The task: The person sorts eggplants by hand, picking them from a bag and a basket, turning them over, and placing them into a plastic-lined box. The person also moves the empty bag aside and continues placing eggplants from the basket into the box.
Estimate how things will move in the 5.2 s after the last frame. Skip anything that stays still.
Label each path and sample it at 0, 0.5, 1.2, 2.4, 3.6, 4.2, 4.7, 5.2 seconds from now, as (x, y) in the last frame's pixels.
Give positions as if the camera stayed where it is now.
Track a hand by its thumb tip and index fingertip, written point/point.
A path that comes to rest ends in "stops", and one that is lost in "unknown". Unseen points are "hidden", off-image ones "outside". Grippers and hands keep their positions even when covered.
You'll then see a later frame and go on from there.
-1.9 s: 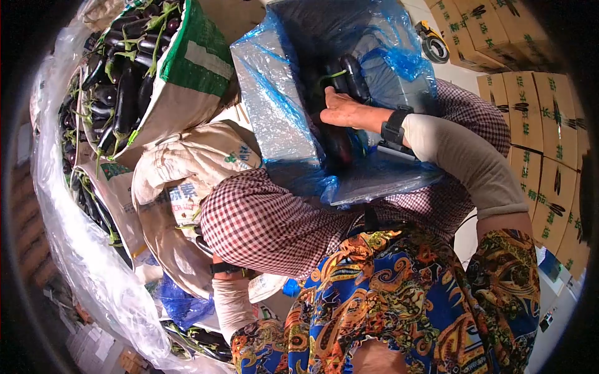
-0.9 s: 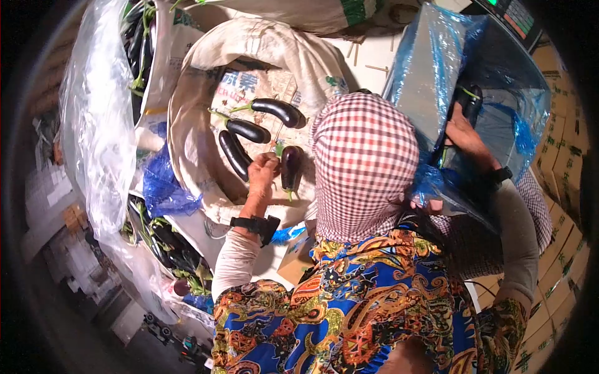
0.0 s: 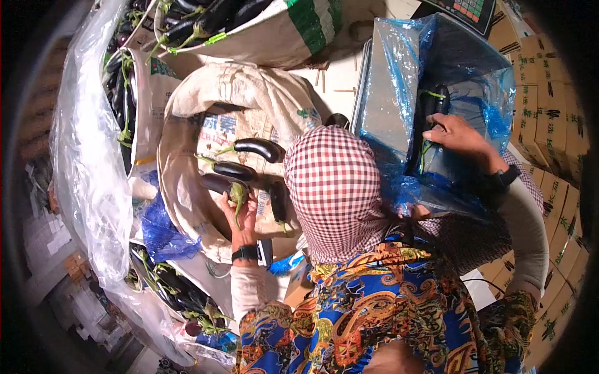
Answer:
long dark purple eggplant with curled stem: (221, 186) outside (550, 79) (515, 82) (521, 61) hidden (547, 163) (461, 139)
left hand: (225, 193)/(237, 185) (263, 11)/(305, 19) (539, 115)/(513, 92) (515, 84)/(503, 60) (527, 71)/(501, 36) unknown
right hand: (428, 135)/(433, 120) (467, 95)/(459, 77) (546, 92)/(515, 68) (505, 109)/(477, 78) (514, 120)/(493, 75) unknown

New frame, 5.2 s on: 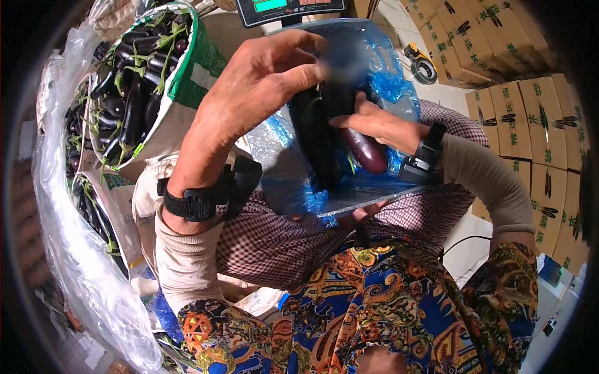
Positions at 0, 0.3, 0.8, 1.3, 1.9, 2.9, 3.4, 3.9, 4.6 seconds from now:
long dark purple eggplant with curled stem: (354, 128) (350, 131) (341, 138) stops
short dark eggplant with long green stem: hidden hidden hidden (209, 245) (209, 245) (198, 239) (125, 118) (348, 95) (349, 101)
left hand: (329, 71)/(323, 49) (333, 67)/(330, 48) (335, 54)/(326, 44) (122, 174)/(131, 160) (237, 261)/(236, 261) (203, 244)/(195, 242) (85, 111)/(107, 95) (359, 84)/(341, 88) (349, 119)/(347, 81)
right hand: (345, 126)/(337, 108) (336, 123)/(346, 110) (327, 130)/(346, 122) (343, 94)/(341, 77) (371, 69)/(386, 50) (374, 84)/(382, 54) (377, 81)/(380, 55) (371, 83)/(369, 67) (366, 88)/(369, 71)

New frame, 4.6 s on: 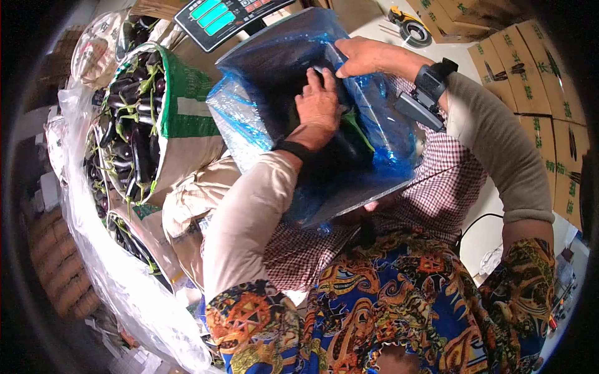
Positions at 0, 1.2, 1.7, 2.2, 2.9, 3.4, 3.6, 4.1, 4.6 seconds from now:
curved dark eggplant with long green stem: (232, 233) (232, 233) (238, 230) (185, 232) (103, 189) (268, 93) (292, 86) (307, 88) (300, 88)
left hand: (339, 110)/(325, 71) (258, 251)/(251, 249) (238, 231)/(235, 222) (191, 237)/(190, 238) (112, 221)/(100, 203) (258, 93)/(263, 88) (296, 91)/(286, 86) (320, 102)/(284, 87) (307, 88)/(289, 89)
right hand: (341, 77)/(343, 55) (303, 99)/(304, 80) (312, 99)/(310, 80) (322, 82)/(317, 67) (298, 78)/(294, 66) (306, 70)/(312, 70) (315, 87)/(323, 87) (340, 121)/(346, 112) (311, 108)/(318, 87)

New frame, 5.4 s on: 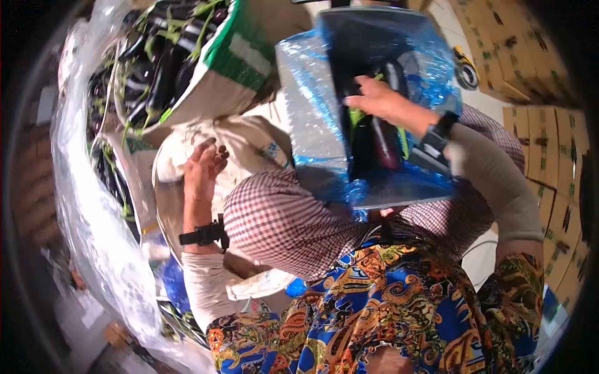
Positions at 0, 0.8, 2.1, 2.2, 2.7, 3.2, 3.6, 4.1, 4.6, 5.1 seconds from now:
plump purple eggplant: hidden (263, 225) (356, 17) (378, 15) (389, 38) (377, 43) (388, 49) (400, 54) (381, 80) (368, 82)
left hand: (211, 146)/(216, 139) (269, 227)/(266, 225) (399, 34)/(352, 20) (410, 17)/(366, 9) (407, 37)/(398, 17) (404, 37)/(380, 20) (391, 24)/(388, 16) (369, 25)/(363, 29) outside (185, 87)/(193, 81)
right hand: (346, 100)/(357, 81) (352, 99)/(362, 92) (373, 77)/(370, 41) (408, 70)/(376, 39) (435, 91)/(388, 67) (404, 90)/(378, 60) (428, 87)/(385, 65) (420, 71)/(398, 69) (375, 93)/(389, 94) (364, 109)/(387, 89)

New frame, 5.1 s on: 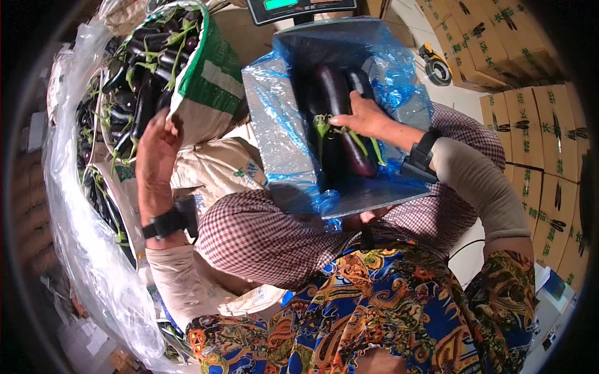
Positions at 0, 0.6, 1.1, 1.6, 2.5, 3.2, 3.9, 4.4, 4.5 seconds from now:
beige woven bag with round rim: (211, 224) (216, 231) (217, 233) (221, 226) (179, 287) (140, 347) (146, 352) (86, 328) (61, 296)
left hand: (160, 119)/(168, 112) (237, 301)/(225, 311) (253, 300)/(260, 294) (258, 283)/(266, 280) (198, 335)/(186, 327) outside outside outside (121, 354)/(111, 369)
right hand: (331, 121)/(353, 98) (346, 101)/(350, 88) (351, 107)/(351, 102) (352, 123)/(351, 117) (343, 118)/(349, 116) (213, 301)/(229, 265) (193, 293)/(186, 275) (103, 275)/(96, 235) (49, 218)/(52, 181)

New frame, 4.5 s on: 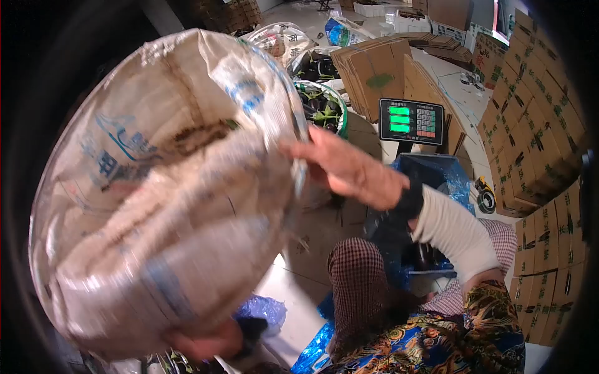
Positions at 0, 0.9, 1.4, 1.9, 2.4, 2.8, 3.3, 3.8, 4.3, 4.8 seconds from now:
beige woven bag with round rim: (170, 194) (216, 95) stops
green and white basket of eggplants: (318, 117) (284, 140) (285, 142) (287, 152) (283, 190) (280, 197) (278, 211) stops
left hand: (181, 285)/(143, 287) (309, 178)/(304, 161) (308, 170)/(306, 170) (296, 201)/(293, 202) (238, 251)/(237, 249) (260, 273)/(260, 269) (265, 284)/(263, 284) (243, 280)/(241, 280) (231, 267)/(226, 262) (227, 268)/(223, 263)
right hand: (281, 145)/(270, 132) (375, 187)/(373, 187) (396, 212)/(395, 211) (403, 217)/(401, 214) (388, 234)/(386, 229) (360, 209)/(363, 196) (338, 192)/(344, 189) (349, 199)/(353, 196) (331, 213)/(334, 213) (348, 217)/(351, 221)

